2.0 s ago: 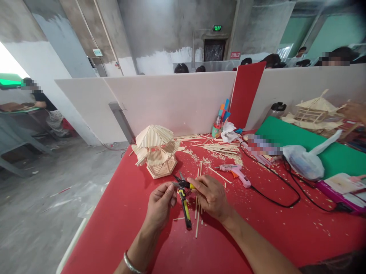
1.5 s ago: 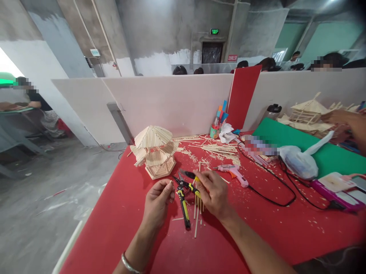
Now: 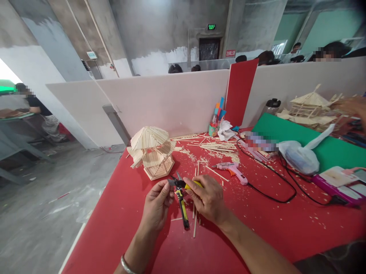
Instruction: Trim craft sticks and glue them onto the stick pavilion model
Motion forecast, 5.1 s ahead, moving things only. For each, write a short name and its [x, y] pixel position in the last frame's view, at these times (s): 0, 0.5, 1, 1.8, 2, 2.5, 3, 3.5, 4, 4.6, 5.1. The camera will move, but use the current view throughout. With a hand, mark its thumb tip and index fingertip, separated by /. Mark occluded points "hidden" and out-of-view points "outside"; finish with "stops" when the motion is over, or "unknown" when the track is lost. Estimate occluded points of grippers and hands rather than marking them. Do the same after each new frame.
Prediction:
yellow and black utility knife: [185, 185] [184, 187] [185, 186] [186, 184] [186, 185] [175, 180] [162, 160] [157, 161] [154, 163] stops
short thin craft stick: [169, 184] [170, 187] [170, 186] [154, 177] [152, 178] [138, 175] [137, 173] [139, 169] stops
left hand: [172, 185]/[170, 185] [174, 188]/[171, 184] [174, 188]/[172, 183] [156, 180]/[155, 180] [154, 179]/[153, 180] [139, 178]/[142, 181] [137, 176]/[141, 181] [140, 170]/[144, 178] [141, 166]/[145, 175] [140, 168]/[145, 173] [142, 168]/[146, 172]
right hand: [188, 191]/[183, 179] [187, 192]/[182, 181] [187, 191]/[183, 180] [189, 189]/[185, 178] [189, 190]/[185, 178] [178, 182]/[173, 172] [164, 163]/[160, 156] [159, 164]/[156, 156] [156, 166]/[155, 160] stops

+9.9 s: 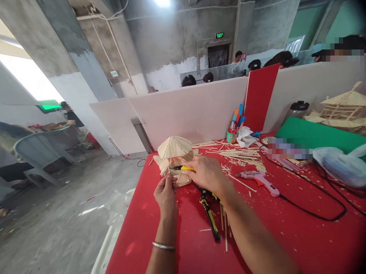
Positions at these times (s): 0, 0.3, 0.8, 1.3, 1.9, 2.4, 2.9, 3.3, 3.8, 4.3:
yellow and black utility knife: [183, 168] [186, 166] [187, 167] [186, 166] [187, 172] [194, 161] [193, 169] [190, 170] [193, 167] [201, 155]
short thin craft stick: [169, 172] [169, 173] [172, 174] [175, 175] [176, 176] stops
left hand: [171, 173]/[174, 178] [172, 175]/[173, 179] [174, 177]/[175, 180] [177, 178]/[176, 179] [178, 178]/[176, 179] [180, 179]/[178, 179] stops
right hand: [185, 171]/[183, 164] [188, 169]/[186, 163] [189, 169]/[187, 163] [189, 167]/[191, 173] [192, 169]/[201, 177] [197, 160]/[201, 168] [193, 168]/[195, 171] [192, 169]/[197, 174] [196, 166]/[200, 170] [203, 158]/[204, 159]

